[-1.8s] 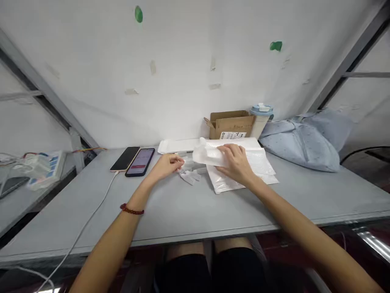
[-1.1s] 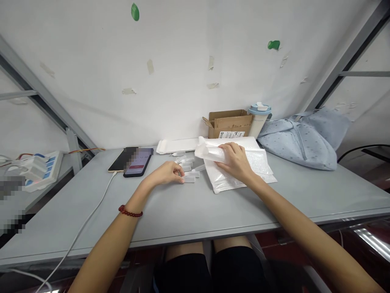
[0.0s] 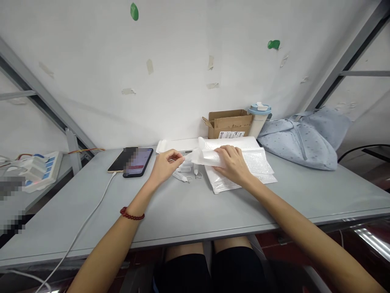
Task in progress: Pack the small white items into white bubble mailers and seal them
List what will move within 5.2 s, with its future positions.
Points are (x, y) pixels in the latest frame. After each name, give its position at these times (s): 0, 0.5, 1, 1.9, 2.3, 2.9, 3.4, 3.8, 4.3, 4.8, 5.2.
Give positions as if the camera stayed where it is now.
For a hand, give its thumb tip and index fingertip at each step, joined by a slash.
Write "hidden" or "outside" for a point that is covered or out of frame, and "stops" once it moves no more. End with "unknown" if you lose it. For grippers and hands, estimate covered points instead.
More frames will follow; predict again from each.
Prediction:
white bubble mailer: (230, 158) (229, 159) (229, 159) (229, 160) (228, 161) (225, 164) (223, 163) (225, 158) (226, 159) (231, 164) (234, 158)
small white item with ring: (180, 177) (180, 177) (183, 177) (190, 161) (191, 161) hidden hidden hidden hidden hidden hidden
left hand: (186, 159)/(183, 161) (186, 159)/(190, 161) (184, 176)/(188, 174) (193, 160)/(189, 159) (190, 160)/(188, 160) (192, 164)/(194, 164) (189, 160)/(189, 159) (191, 160)/(189, 170) (186, 154)/(188, 158) (196, 168)/(205, 164) (205, 166)/(203, 173)
right hand: (216, 164)/(214, 152) (215, 165)/(212, 153) (215, 165)/(212, 153) (214, 166)/(212, 154) (213, 167)/(211, 156) (210, 172)/(206, 162) (212, 169)/(208, 159) (214, 162)/(211, 152) (215, 164)/(209, 166) (214, 170)/(207, 171) (218, 161)/(211, 157)

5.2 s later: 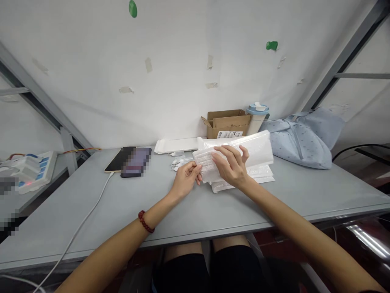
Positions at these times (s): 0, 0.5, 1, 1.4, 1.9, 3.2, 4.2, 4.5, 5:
white bubble mailer: (182, 145) (182, 145) (182, 145) (183, 144) (179, 143) (226, 150) (227, 157) stops
left hand: (205, 165)/(203, 172) (204, 168)/(207, 159) (168, 154)/(174, 150) (160, 157)/(165, 149) (158, 151)/(154, 145) (192, 165)/(199, 161) (197, 174)/(204, 168) (197, 165)/(202, 159) (188, 156)/(194, 159)
right hand: (217, 160)/(211, 157) (210, 162)/(215, 160) (209, 161)/(215, 159) (211, 159)/(217, 158) (211, 159)/(217, 158) (209, 165)/(210, 146) (212, 173)/(213, 145) (212, 172)/(212, 146) (210, 169)/(209, 151)

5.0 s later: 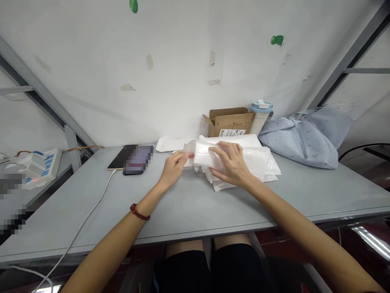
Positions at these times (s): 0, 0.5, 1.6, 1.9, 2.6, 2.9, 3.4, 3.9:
small white item with ring: hidden (181, 164) (196, 160) hidden hidden hidden hidden hidden
small white item with ring: hidden hidden hidden (182, 162) (182, 161) (174, 149) (193, 158) hidden
left hand: (189, 154)/(195, 158) (180, 156)/(181, 160) (193, 161)/(199, 157) (179, 156)/(181, 156) (176, 159)/(174, 165) (170, 150)/(167, 156) (192, 160)/(191, 161) (189, 155)/(185, 147)
right hand: (211, 168)/(210, 149) (215, 164)/(214, 149) (215, 164)/(213, 151) (216, 162)/(214, 149) (217, 159)/(217, 145) (217, 159)/(217, 146) (214, 167)/(211, 153) (212, 167)/(210, 152)

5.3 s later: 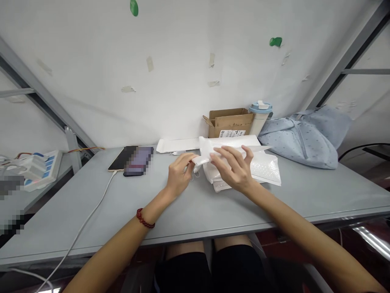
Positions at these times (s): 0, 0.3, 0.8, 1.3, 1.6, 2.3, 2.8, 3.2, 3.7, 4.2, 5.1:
white bubble mailer: (232, 155) (235, 138) (238, 138) (235, 138) (231, 137) stops
white bubble mailer: (182, 145) (182, 145) (182, 145) (182, 145) (182, 145) (189, 142) (186, 142) (182, 135) (223, 146) (224, 157) (237, 150)
left hand: (194, 160)/(200, 159) (198, 150)/(197, 156) (211, 136)/(206, 138) (204, 139)/(203, 141) (184, 144)/(186, 143) (176, 151)/(177, 153) (169, 140)/(171, 142) (157, 143)/(158, 143) (202, 166)/(205, 161) (193, 158)/(192, 158) (189, 162)/(184, 167)
right hand: (218, 161)/(210, 157) (219, 156)/(215, 146) (218, 167)/(217, 154) (233, 165)/(220, 165) (221, 165)/(218, 160) (219, 162)/(218, 160) (219, 162)/(218, 160) (220, 159)/(217, 154) (220, 160)/(210, 148) (216, 168)/(202, 157) (222, 159)/(221, 140)

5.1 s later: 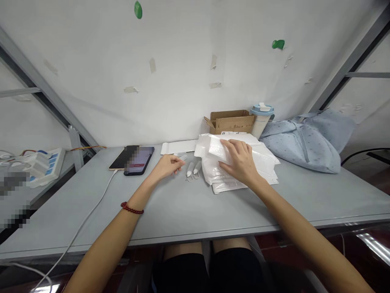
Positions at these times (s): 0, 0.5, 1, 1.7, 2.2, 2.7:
white bubble mailer: (235, 152) (235, 156) (230, 163) (235, 156) (234, 156) (230, 166)
small white item with ring: (190, 169) (187, 154) (194, 156) hidden hidden hidden
small white item with ring: (197, 168) (197, 168) (197, 167) (198, 166) (184, 145) (197, 161)
left hand: (188, 163)/(183, 168) (185, 161)/(181, 167) (192, 159)/(193, 159) (198, 173)/(194, 175) (175, 146)/(174, 148) (195, 160)/(193, 161)
right hand: (221, 160)/(220, 142) (220, 160)/(219, 144) (213, 169)/(209, 152) (219, 159)/(221, 143) (220, 160)/(220, 144) (212, 169)/(208, 157)

